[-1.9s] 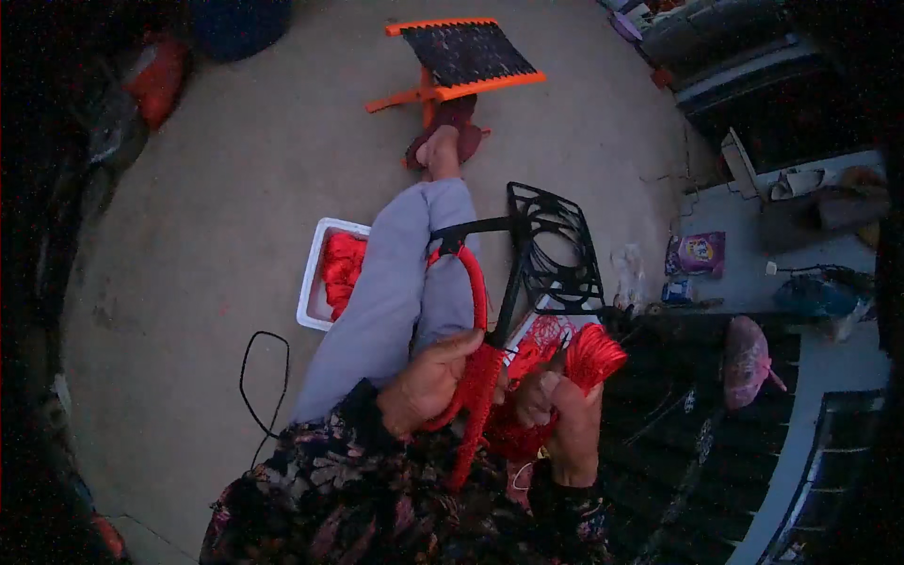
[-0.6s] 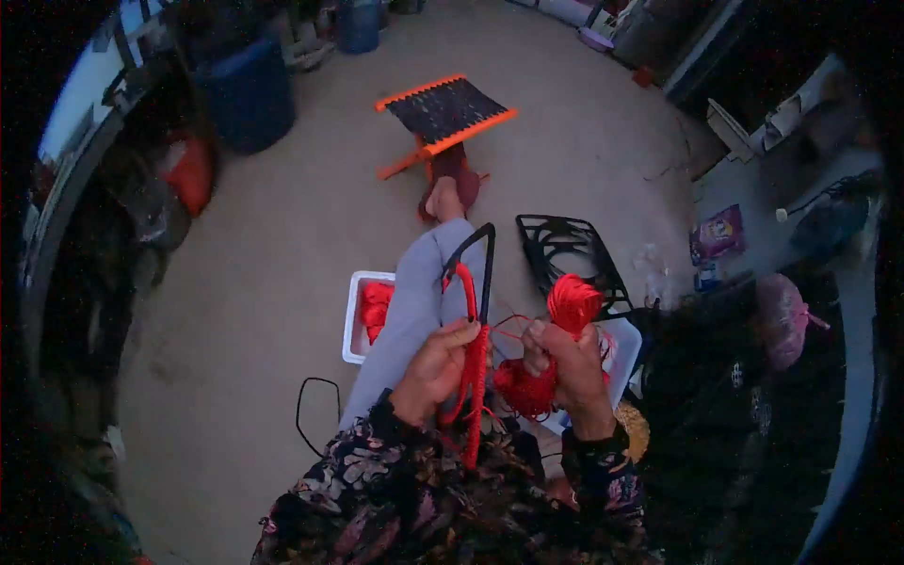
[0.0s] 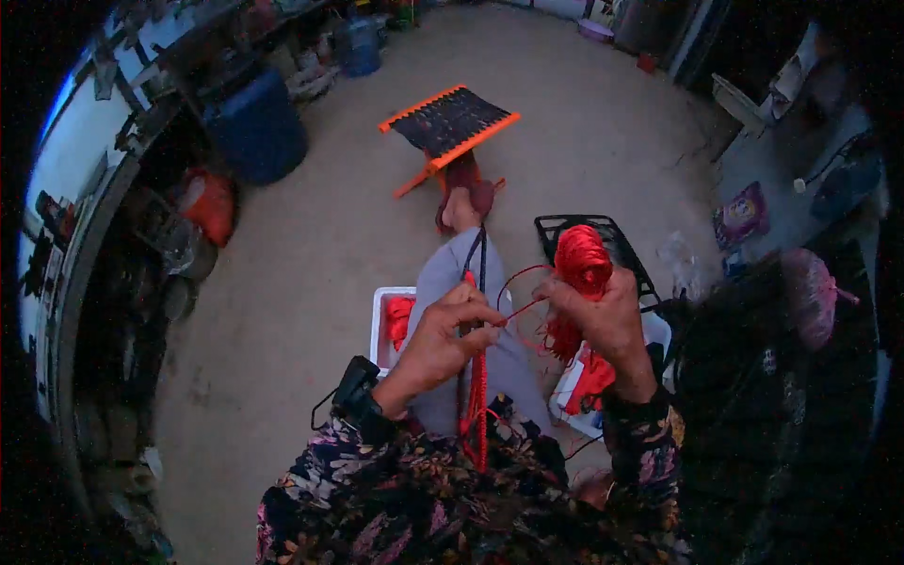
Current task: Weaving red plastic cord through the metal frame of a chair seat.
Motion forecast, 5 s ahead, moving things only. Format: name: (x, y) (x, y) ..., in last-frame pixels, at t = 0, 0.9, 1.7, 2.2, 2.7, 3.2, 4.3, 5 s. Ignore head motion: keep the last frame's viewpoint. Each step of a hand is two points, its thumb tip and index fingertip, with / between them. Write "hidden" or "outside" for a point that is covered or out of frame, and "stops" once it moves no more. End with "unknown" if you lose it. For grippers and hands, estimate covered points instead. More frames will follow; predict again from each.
black frame partly woven with red cord: (476, 350) (482, 381) (465, 367) (462, 370) (466, 371) (474, 370) (471, 368) (484, 367)
bundle of red plastic cord: (579, 280) (478, 286) (430, 158) (420, 350) (445, 335) (547, 324) (540, 383) (529, 364)
left hand: (493, 331)/(496, 321) (493, 297)/(487, 276) (393, 178)/(409, 175) (445, 368)/(451, 365) (465, 369)/(470, 376) (463, 362)/(481, 362) (463, 354)/(472, 354) (464, 352)/(482, 349)
right hand: (545, 286)/(556, 284) (487, 266)/(459, 213) (474, 345)/(473, 341) (482, 378)/(477, 360) (484, 375)/(470, 351) (553, 325)/(551, 303) (535, 377)/(534, 365) (512, 361)/(521, 369)

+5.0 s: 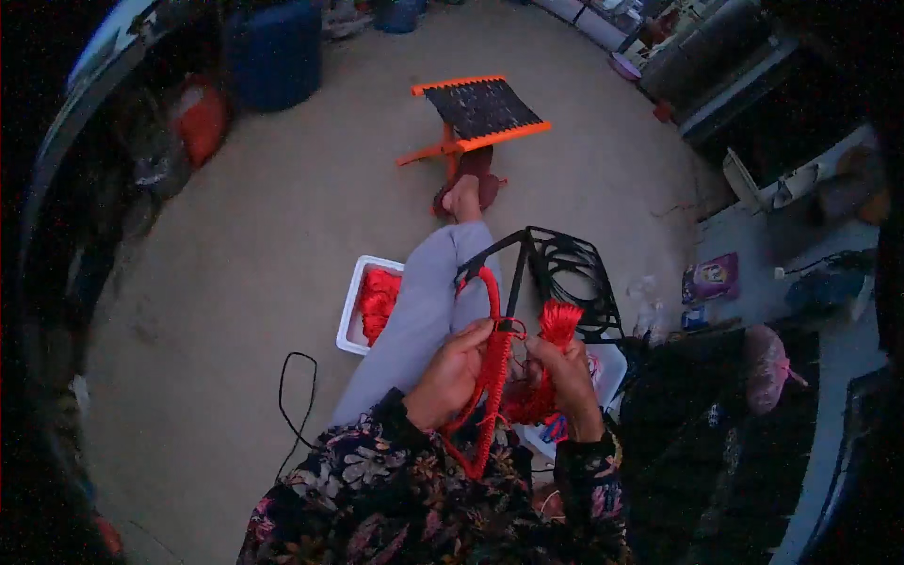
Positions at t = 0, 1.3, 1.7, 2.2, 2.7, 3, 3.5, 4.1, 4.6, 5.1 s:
black frame partly woven with red cord: (494, 346) (500, 345) (484, 341) (484, 341) (484, 341) (484, 341) (492, 341) (491, 337) (503, 343) (514, 350)
bundle of red plastic cord: (551, 350) (655, 321) (625, 326) (459, 314) (471, 297) (498, 282) (702, 376) (538, 330) (561, 327) (590, 342)
left hand: (484, 325)/(502, 325) (514, 334)/(510, 303) (476, 276)/(480, 288) (463, 311)/(459, 323) (467, 288)/(451, 299) (495, 273)/(489, 284) (494, 285)/(490, 287) (479, 309)/(498, 314) (489, 315)/(512, 324) (498, 324)/(520, 332)
right hand: (535, 344)/(540, 355) (624, 324)/(626, 306) (599, 335)/(610, 307) (461, 340)/(470, 303) (515, 311)/(519, 290) (507, 293)/(505, 274) (732, 362)/(717, 360) (520, 335)/(522, 324) (535, 335)/(540, 327) (575, 352)/(577, 353)

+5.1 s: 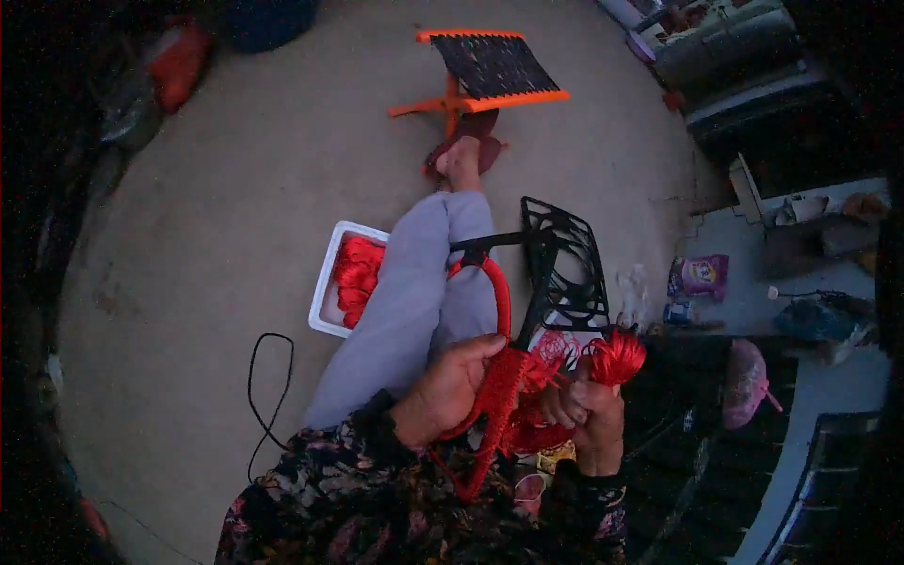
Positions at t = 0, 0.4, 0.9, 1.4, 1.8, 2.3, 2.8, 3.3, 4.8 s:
black frame partly woven with red cord: (506, 362) (502, 364) (503, 362) (502, 358) (501, 358) (504, 361) (505, 363) (503, 360) (487, 357)
bundle of red plastic cord: (596, 376) (598, 373) (591, 373) (586, 372) (590, 369) (605, 371) (608, 393) (606, 393) (641, 386)
left hand: (494, 339)/(518, 350) (487, 347)/(511, 357) (488, 344)/(510, 354) (492, 333)/(512, 344) (484, 340)/(505, 350) (487, 341)/(509, 351) (495, 344)/(517, 355) (513, 351)/(525, 367) (487, 333)/(498, 346)
right hand: (579, 387)/(579, 384) (585, 388)/(583, 394) (580, 375)/(583, 383) (567, 379)/(576, 380) (572, 378)/(579, 376) (589, 380)/(591, 383) (589, 415)/(583, 385) (585, 415)/(581, 396) (632, 398)/(632, 383)

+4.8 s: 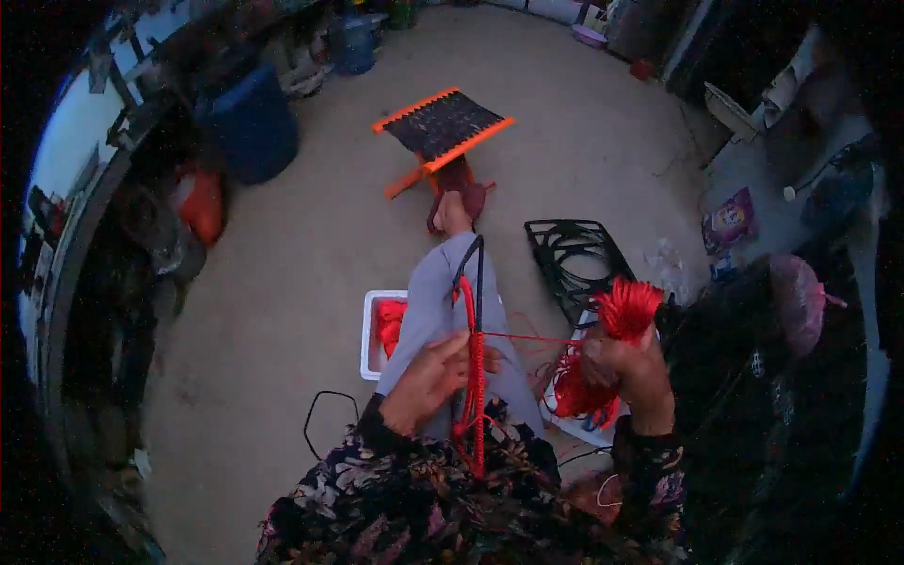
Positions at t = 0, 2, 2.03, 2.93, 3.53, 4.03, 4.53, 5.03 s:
bundle of red plastic cord: (610, 332) (459, 174) (458, 169) (429, 315) (460, 312) (544, 255) (517, 222) (491, 209)
left hand: (462, 330)/(481, 341) (450, 177)/(459, 170) (447, 168)/(458, 158) (456, 333)/(457, 328) (481, 329)/(492, 322) (457, 324)/(466, 324) (452, 320)/(458, 316) (446, 313)/(448, 300)
right hand: (599, 347)/(603, 333) (485, 287)/(486, 262) (481, 291)/(478, 271) (495, 344)/(493, 324) (500, 334)/(503, 319) (560, 252)/(555, 244) (540, 204)/(530, 191) (553, 152)/(518, 147)

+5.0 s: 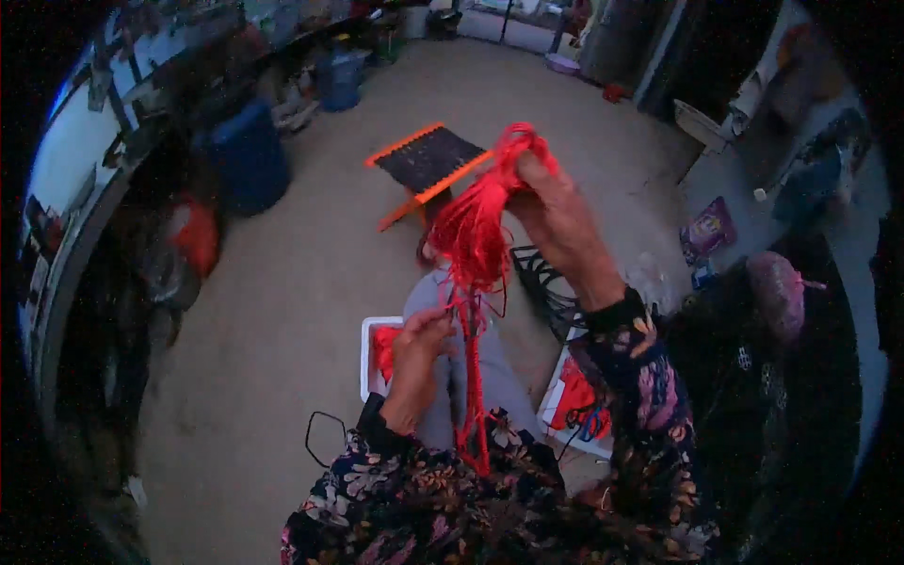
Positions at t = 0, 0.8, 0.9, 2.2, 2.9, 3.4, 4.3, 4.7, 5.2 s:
black frame partly woven with red cord: (470, 359) (468, 370) (468, 370) (468, 361) (490, 365) (495, 359) (482, 352) (477, 353) (472, 359)
bundle of red plastic cord: (487, 205) (635, 228) (630, 234) (503, 348) (537, 336) (540, 323) (521, 315) (539, 322) (490, 326)
left hand: (443, 324)/(444, 312) (496, 316)/(495, 307) (496, 310)/(496, 303) (452, 332)/(462, 330) (463, 341)/(482, 333) (466, 350)/(477, 347) (476, 342)/(493, 335) (468, 336)/(486, 338) (473, 336)/(489, 337)
right hand: (543, 147)/(509, 148) (631, 175)/(627, 172) (628, 190)/(625, 185) (486, 340)/(491, 348) (522, 340)/(528, 331) (529, 333)/(529, 320) (506, 328)/(508, 318) (520, 338)/(524, 327) (471, 331)/(477, 330)

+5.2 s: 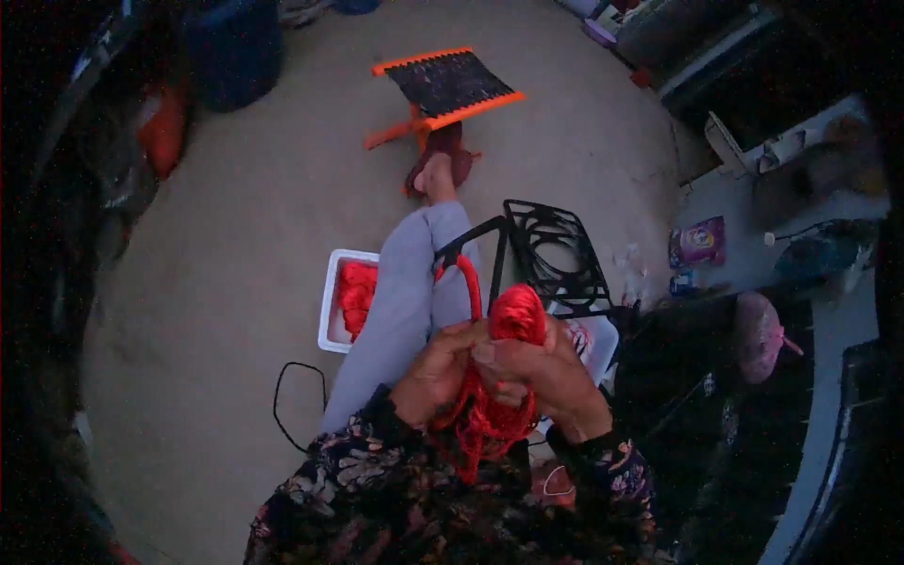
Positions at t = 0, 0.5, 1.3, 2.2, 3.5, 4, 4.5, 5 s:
black frame partly woven with red cord: (470, 347) (472, 356) (472, 385) stops
bundle of red plastic cord: (511, 346) (544, 345) (662, 340) (700, 366) (658, 393) (659, 396) (653, 400) (642, 398)
left hand: (476, 324)/(490, 327) (500, 343)/(507, 322) (522, 332)/(515, 325) (587, 379)/(592, 358) (632, 354)/(631, 338) (627, 388)/(621, 376) (625, 387)/(628, 376) (617, 366)/(630, 359)
right hand: (493, 349)/(495, 343) (528, 348)/(533, 344) (705, 320)/(693, 336) (749, 337)/(740, 344) (632, 397)/(640, 378) (639, 393)/(643, 378) (643, 393)/(641, 376) (629, 390)/(624, 380)

